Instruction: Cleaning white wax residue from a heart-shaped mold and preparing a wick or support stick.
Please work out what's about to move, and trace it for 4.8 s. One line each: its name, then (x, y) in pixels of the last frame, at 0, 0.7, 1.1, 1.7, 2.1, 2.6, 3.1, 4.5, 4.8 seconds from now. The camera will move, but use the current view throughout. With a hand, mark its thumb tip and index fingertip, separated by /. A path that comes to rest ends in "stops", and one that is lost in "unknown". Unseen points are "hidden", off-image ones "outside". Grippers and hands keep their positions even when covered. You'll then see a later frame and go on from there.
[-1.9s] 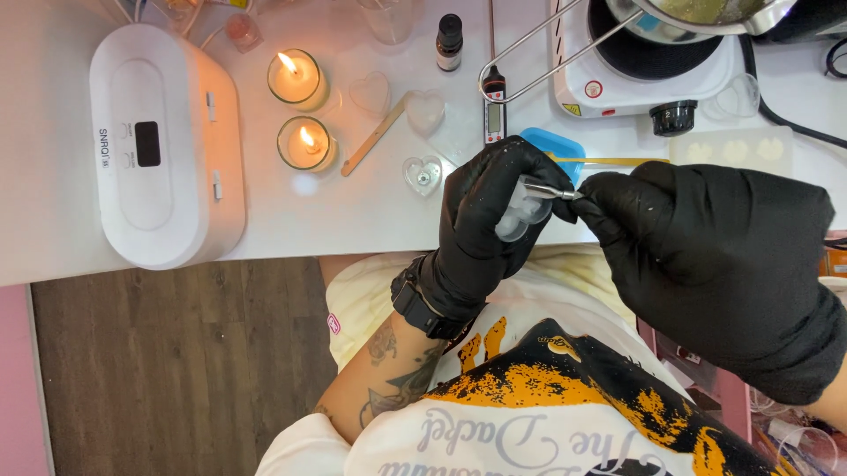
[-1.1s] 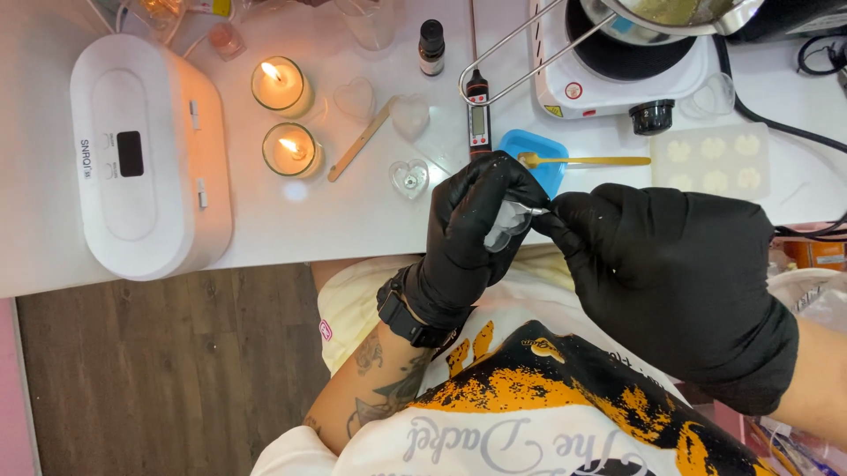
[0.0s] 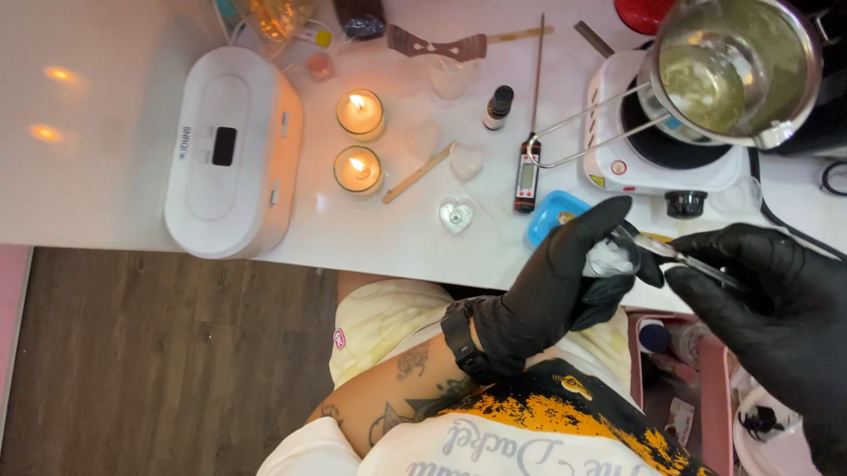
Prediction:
clear heart-shaped mold: (610, 257) (595, 253) (586, 250) (580, 267) (562, 250) (550, 242) (547, 241) (529, 246) (488, 230)
metal scraper tool: (682, 259) (578, 274) (679, 222) (782, 64) (600, 244) (565, 226) (555, 228) (530, 219) (557, 241)
white wax chunk: (609, 258) (594, 255) (585, 253) (578, 269) (562, 255) (550, 245) (547, 244) (528, 249) (484, 230)
left hand: (616, 202)/(646, 279) (567, 257)/(590, 216) (575, 199)/(612, 245) (585, 219)/(618, 286) (550, 199)/(588, 255) (516, 201)/(562, 213) (570, 213)/(562, 224) (534, 261)/(520, 191) (522, 231)/(489, 163)
right hand: (676, 280)/(670, 255) (570, 294)/(573, 253) (651, 245)/(650, 218) (753, 110)/(774, 68) (642, 283)/(633, 250) (606, 260)/(604, 230) (601, 259)/(597, 232) (585, 258)/(570, 235) (548, 253)/(549, 232)

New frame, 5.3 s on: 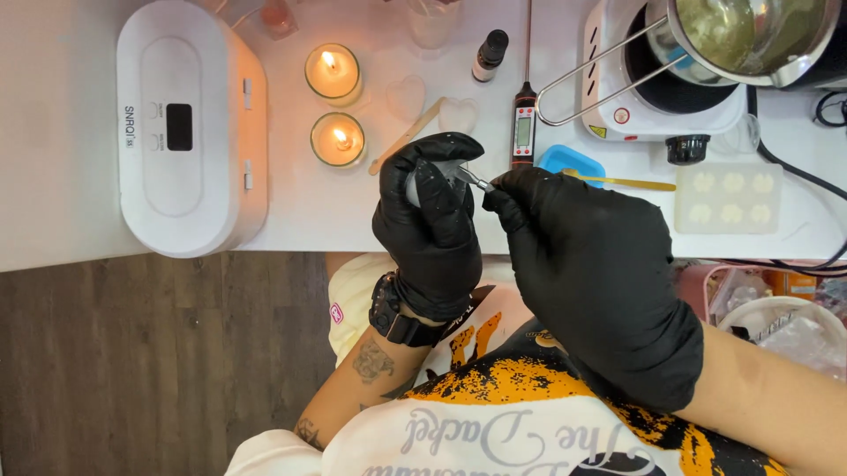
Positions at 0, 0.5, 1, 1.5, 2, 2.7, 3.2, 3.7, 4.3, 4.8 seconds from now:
clear heart-shaped mold: (437, 185) (443, 184) (452, 189) (454, 187) (484, 193) (509, 199) (510, 202) (518, 193) (515, 207) (525, 203)
metal scraper tool: (476, 181) (477, 182) (493, 182) (495, 185) (535, 200) (538, 192) (537, 198) (543, 197) (545, 202) (561, 194)
white wax chunk: (431, 186) (441, 180) (450, 183) (453, 180) (483, 191) (508, 191) (509, 193) (517, 189) (515, 203) (524, 200)
left hand: (438, 170)/(445, 149) (399, 155)/(450, 155) (404, 157)/(464, 153) (404, 146)/(469, 154) (452, 136)/(512, 180) (462, 161)/(523, 161) (472, 157)/(533, 178) (521, 173)/(517, 142) (484, 146)/(549, 189) (483, 160)/(562, 157)
right hand: (507, 214)/(502, 185) (510, 220)/(505, 190) (525, 222)/(522, 191) (535, 221)/(533, 191) (579, 237)/(575, 205) (562, 224)/(562, 194) (558, 231)/(554, 202) (561, 227)/(567, 200) (565, 247)/(595, 210) (598, 230)/(600, 185)

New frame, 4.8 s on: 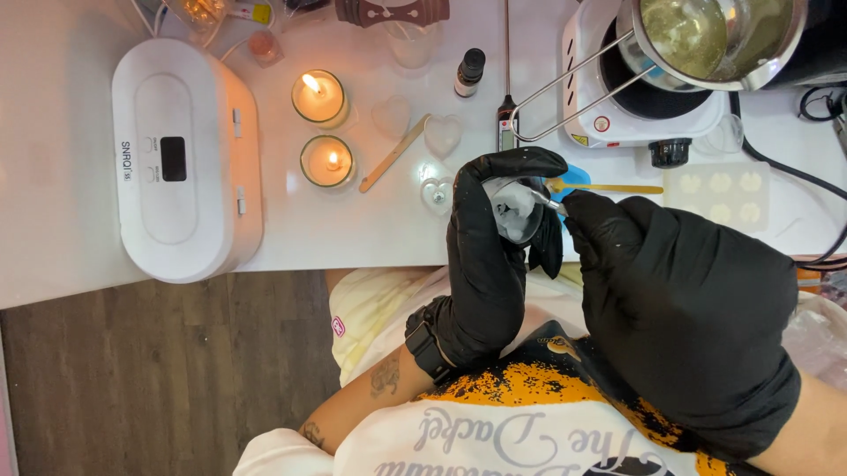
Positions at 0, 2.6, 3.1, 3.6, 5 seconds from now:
clear heart-shaped mold: (513, 212) (519, 220) (522, 242) (531, 238) (532, 248)
metal scraper tool: (548, 202) hidden hidden hidden (587, 238)
white wax chunk: (512, 209) (514, 222) (518, 242) (526, 239) (531, 250)
left hand: (469, 172)/(548, 165) (510, 177)/(542, 209) (530, 208)/(547, 214) (555, 239)/(541, 187) (528, 205)/(545, 220)

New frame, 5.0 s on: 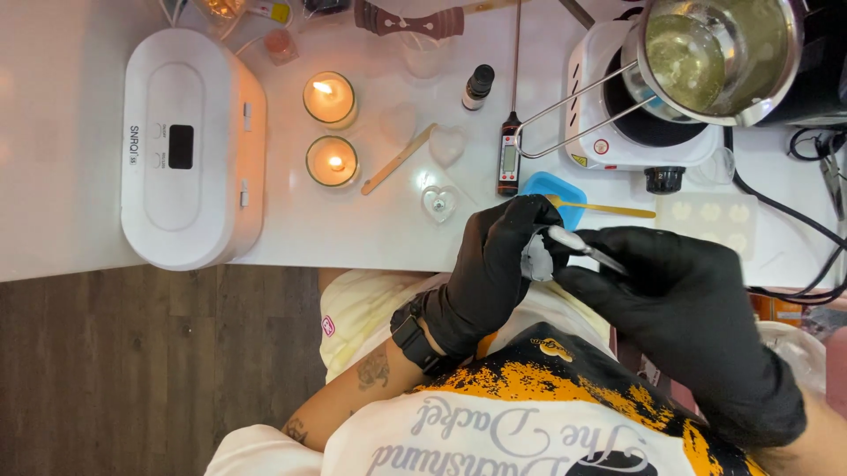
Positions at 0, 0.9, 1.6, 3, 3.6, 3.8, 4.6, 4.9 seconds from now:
clear heart-shaped mold: (536, 257) hidden hidden (551, 237) (545, 233) (553, 229) (555, 209) (555, 221)
metal scraper tool: (589, 250) (585, 245) (569, 275) (811, 163) (725, 7) (750, 114) (574, 200) (568, 208)
white wax chunk: (536, 258) hidden hidden (697, 193) (668, 77) stops
left hand: (534, 215)/(549, 230) (561, 220)/(574, 237) (562, 237)/(550, 254) (564, 187)/(585, 246) (537, 170)/(578, 221) (544, 169)/(582, 228) (540, 171)/(574, 200) (549, 179)/(568, 205)
right hand: (587, 279)/(588, 246) (561, 267)/(561, 243) (562, 288)/(565, 251) (742, 184)/(730, 172) (703, 61)/(727, 30) (728, 144)/(733, 100) (630, 243)/(624, 206) (629, 255)/(617, 223)

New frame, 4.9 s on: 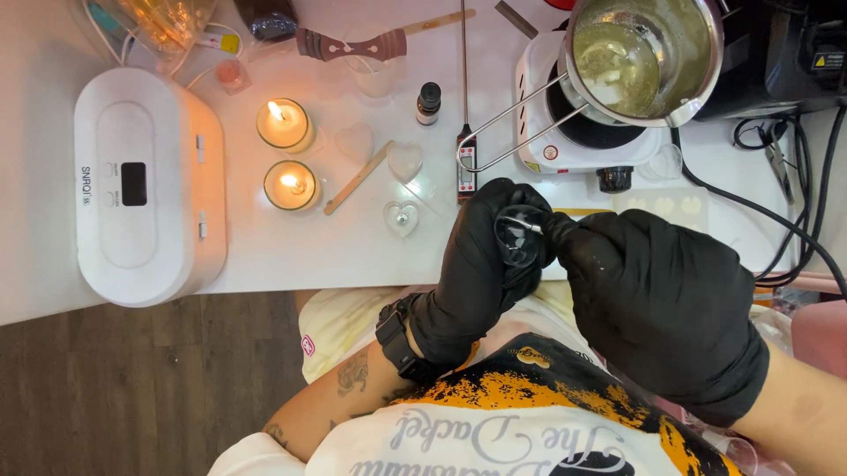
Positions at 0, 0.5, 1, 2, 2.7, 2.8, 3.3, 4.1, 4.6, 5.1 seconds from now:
clear heart-shaped mold: (519, 235) (515, 224) (514, 230) (506, 230) (509, 233) (506, 232) (501, 228) (508, 232) (509, 225) (520, 221)
left hand: (510, 195)/(530, 219) (496, 178)/(541, 229) (490, 182)/(537, 226) (486, 180)/(509, 213) (507, 200)/(525, 212) (545, 228)/(524, 204) (556, 239)/(525, 201) (561, 241)/(528, 207) (538, 220)/(526, 198) (515, 186)/(536, 193)
right hand: (589, 267)/(572, 238) (593, 251)/(576, 215) (591, 265)/(575, 228) (577, 263)/(554, 230) (548, 254)/(555, 230) (547, 252)/(555, 232) (551, 254)/(570, 245) (556, 258)/(577, 255) (560, 257)/(592, 261) (564, 240)/(581, 232)

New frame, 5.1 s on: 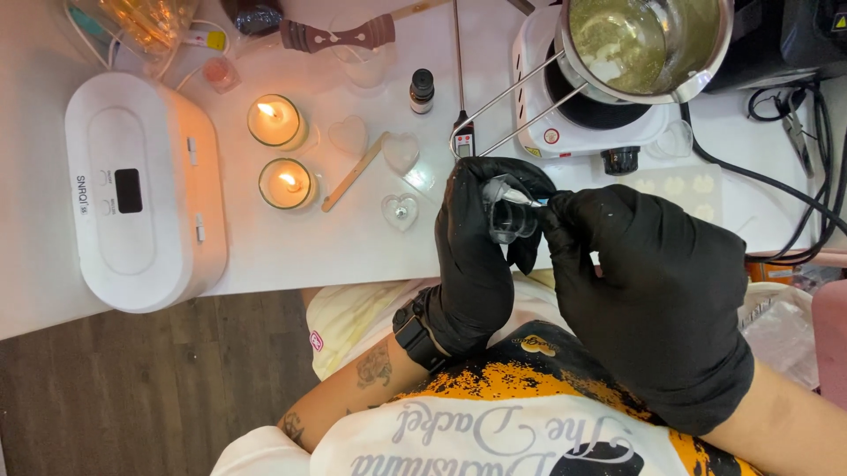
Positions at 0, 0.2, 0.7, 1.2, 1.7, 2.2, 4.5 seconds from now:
clear heart-shaped mold: (508, 209) (526, 200) (611, 90) (560, 92) (541, 109) (586, 131) (356, 296)
metal scraper tool: (524, 200) (541, 194) (689, 44) outside (688, 16) (606, 165) hidden
left hand: (500, 172)/(524, 180) (508, 166)/(548, 180) (581, 25)/(646, 61) (520, 27)/(602, 82) (498, 49)/(585, 95) (546, 79)/(621, 100) (346, 288)/(374, 267)
right hand: (552, 226)/(569, 217) (566, 217)/(589, 211) (716, 71)/(751, 72) (722, 39)/outside (727, 55)/(723, 4) (678, 196)/(673, 147) unknown

